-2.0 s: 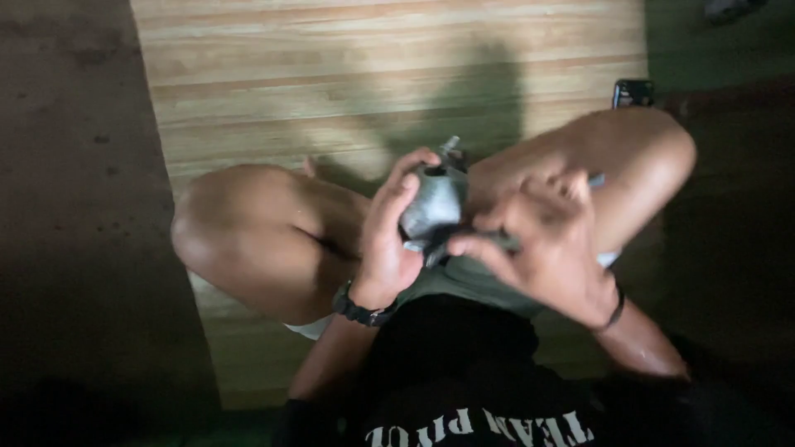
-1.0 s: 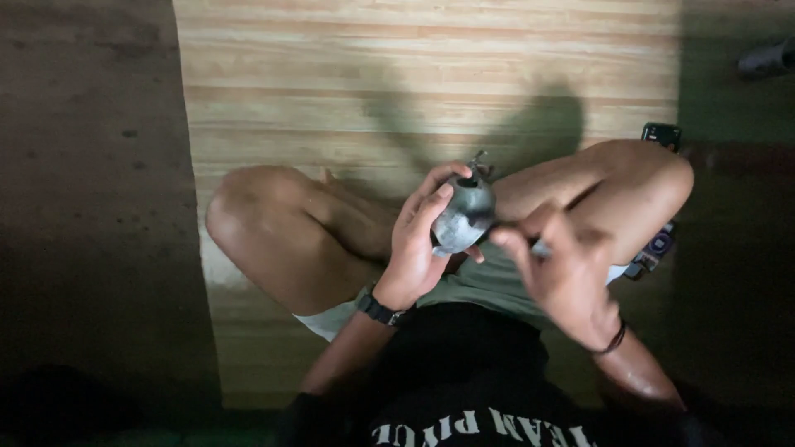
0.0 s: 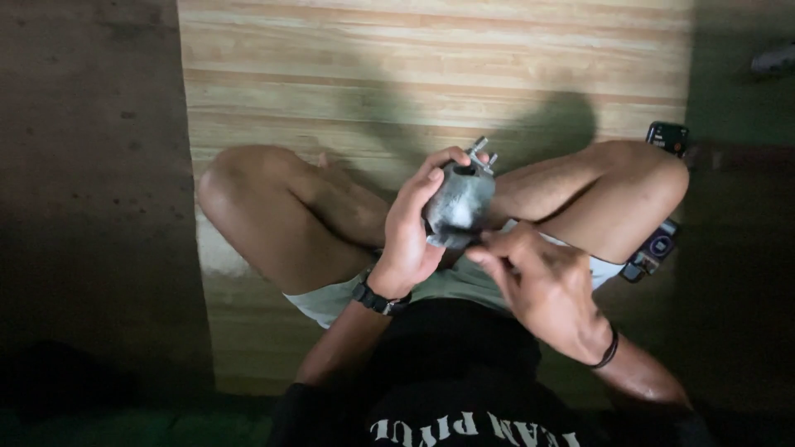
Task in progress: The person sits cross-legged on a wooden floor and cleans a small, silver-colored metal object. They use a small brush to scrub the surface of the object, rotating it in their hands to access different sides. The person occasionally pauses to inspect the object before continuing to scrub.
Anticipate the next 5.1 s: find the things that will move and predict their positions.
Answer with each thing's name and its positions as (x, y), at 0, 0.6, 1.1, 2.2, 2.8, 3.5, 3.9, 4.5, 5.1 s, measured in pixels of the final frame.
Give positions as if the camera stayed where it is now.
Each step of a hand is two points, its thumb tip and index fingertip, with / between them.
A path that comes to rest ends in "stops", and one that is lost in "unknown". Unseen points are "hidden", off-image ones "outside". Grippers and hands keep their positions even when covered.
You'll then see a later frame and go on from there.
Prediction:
silver metal housing with two studs: (460, 200) (455, 202) (458, 200) (454, 199) (449, 197) (441, 190) (438, 191) (442, 193) (438, 202)
small dark toothbrush-style brush: (482, 242) (502, 221) (499, 217) (478, 244) (467, 244) (458, 242) (465, 232) (473, 222) (481, 218)
left hand: (439, 171)/(464, 161) (418, 165)/(467, 161) (438, 169)/(467, 160) (427, 160)/(459, 151) (426, 172)/(448, 154) (414, 167)/(439, 148) (410, 166)/(434, 147) (415, 168)/(438, 149) (389, 168)/(444, 164)
right hand: (467, 252)/(483, 249) (503, 228)/(524, 225) (497, 231)/(522, 225) (469, 251)/(489, 249) (464, 246)/(485, 244) (453, 251)/(475, 248) (472, 244)/(498, 236) (473, 238)/(494, 234) (479, 234)/(517, 231)

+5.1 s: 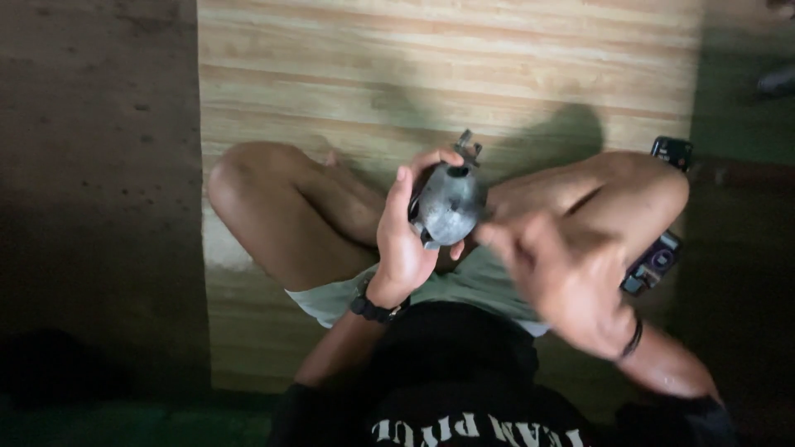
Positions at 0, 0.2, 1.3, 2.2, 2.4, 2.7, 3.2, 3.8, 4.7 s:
silver metal housing with two studs: (450, 204) (447, 202) (451, 194) (468, 175) (470, 177) (490, 128) (536, 114) (464, 170) (455, 193)
small dark toothbrush-style brush: (489, 222) (491, 211) (500, 211) (523, 191) (509, 195) (509, 199) (536, 192) (490, 204) (488, 213)
left hand: (403, 168)/(457, 167) (403, 169)/(459, 165) (493, 251)/(478, 158) (488, 205)/(495, 152) (492, 205)/(495, 152) (469, 171)/(510, 134) (511, 142)/(555, 121) (439, 141)/(475, 124) (431, 164)/(458, 154)
right hand: (487, 238)/(524, 237) (481, 239)/(518, 228) (505, 211)/(521, 197) (518, 204)/(547, 191) (516, 208)/(540, 189) (515, 194)/(527, 191) (530, 206)/(544, 199) (485, 212)/(506, 218) (494, 227)/(530, 231)

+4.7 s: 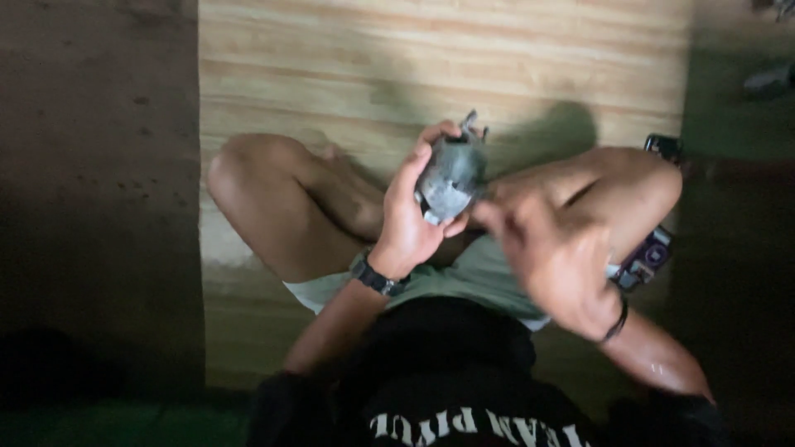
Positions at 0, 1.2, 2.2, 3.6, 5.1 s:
silver metal housing with two studs: (452, 176) (424, 197) (405, 199) (403, 134) (439, 175)
small dark toothbrush-style brush: (484, 199) (444, 243) (437, 228) (510, 137) (512, 158)
left hand: (428, 147)/(455, 138) (398, 174)/(420, 159) (380, 173)/(398, 163) (372, 116)/(409, 109) (417, 156)/(444, 130)
right hand: (490, 213)/(525, 216) (437, 257)/(462, 242) (440, 245)/(458, 226) (517, 144)/(505, 132) (544, 116)/(571, 138)

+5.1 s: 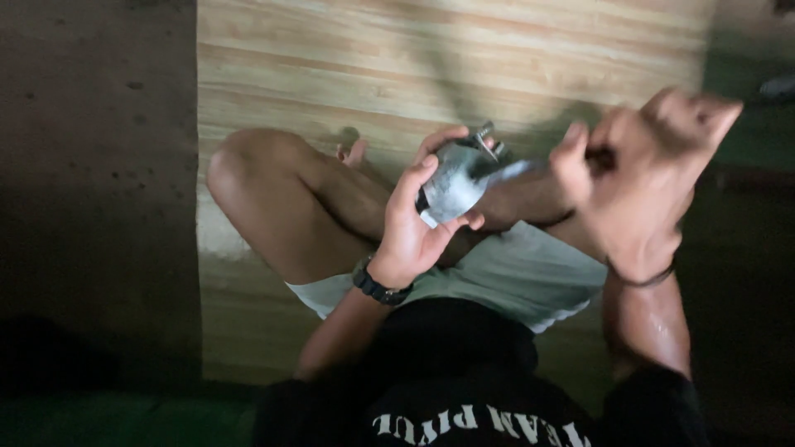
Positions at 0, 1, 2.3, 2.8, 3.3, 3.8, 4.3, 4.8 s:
silver metal housing with two studs: (457, 180) (455, 181) (432, 275) (384, 328) (378, 332) (412, 318) (458, 338) (475, 331)
small dark toothbrush-style brush: (534, 165) (500, 209) (505, 259) (446, 319) (444, 315) (483, 299) (520, 341) (542, 325)
left hand: (436, 160)/(464, 133) (434, 162)/(463, 137) (404, 260)/(431, 226) (353, 314)/(380, 284) (346, 316)/(370, 287) (381, 305)/(406, 272) (424, 328)/(446, 295) (444, 321)/(466, 286)
right hand: (574, 124)/(598, 147) (545, 169)/(573, 193) (530, 219)/(561, 237) (473, 285)/(494, 304) (461, 278)/(486, 296) (516, 262)/(561, 296) (535, 319)/(580, 320) (564, 309)/(593, 299)

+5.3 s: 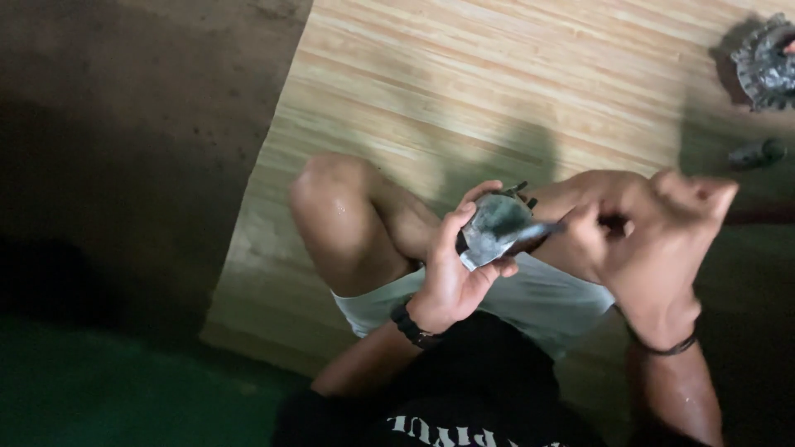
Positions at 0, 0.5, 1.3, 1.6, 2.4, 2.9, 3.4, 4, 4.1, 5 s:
silver metal housing with two studs: (494, 226) (449, 223) (462, 234) (477, 240) (468, 238) (458, 245) (453, 244) stops
small dark toothbrush-style brush: (554, 227) (486, 228) (511, 228) (517, 256) (501, 246) (486, 261) (482, 259) (485, 251) (509, 221) (504, 223)
left hand: (475, 206)/(499, 186) (425, 206)/(447, 185) (435, 220)/(460, 196) (454, 221)/(477, 195) (443, 222)/(464, 198) (433, 227)/(454, 202) (427, 227)/(448, 200) stops
right hand: (593, 198)/(601, 209) (505, 183)/(504, 209) (532, 187)/(562, 208) (527, 218)/(553, 229) (501, 222)/(537, 241) (495, 219)/(529, 246) (493, 213)/(530, 253) (489, 212)/(513, 230) (520, 178)/(545, 203) (519, 179)/(541, 209)

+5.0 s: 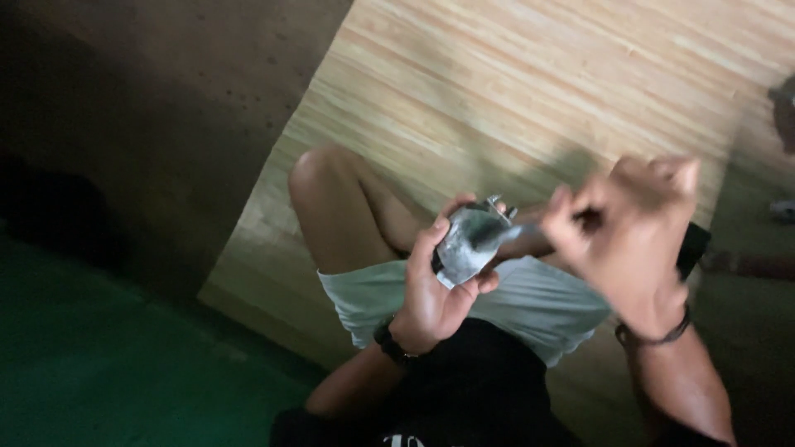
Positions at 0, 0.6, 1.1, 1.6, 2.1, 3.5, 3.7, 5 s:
silver metal housing with two studs: (471, 243) (477, 238) (482, 235) (479, 230) (474, 222) (469, 198) (468, 197) (474, 206)
small dark toothbrush-style brush: (532, 228) (528, 232) (549, 209) (520, 231) (504, 230) (535, 158) (519, 183) (502, 209)
left hand: (446, 220)/(474, 199) (452, 217)/(479, 195) (458, 214)/(485, 192) (457, 208)/(484, 184) (452, 200)/(478, 178) (446, 177)/(472, 158) (445, 177)/(469, 160) (455, 180)/(478, 164)
right hand: (556, 184)/(574, 220) (552, 189)/(575, 227) (580, 167)/(597, 205) (543, 193)/(542, 229) (520, 188)/(540, 224) (558, 110)/(575, 140) (535, 145)/(556, 184) (520, 164)/(562, 205)

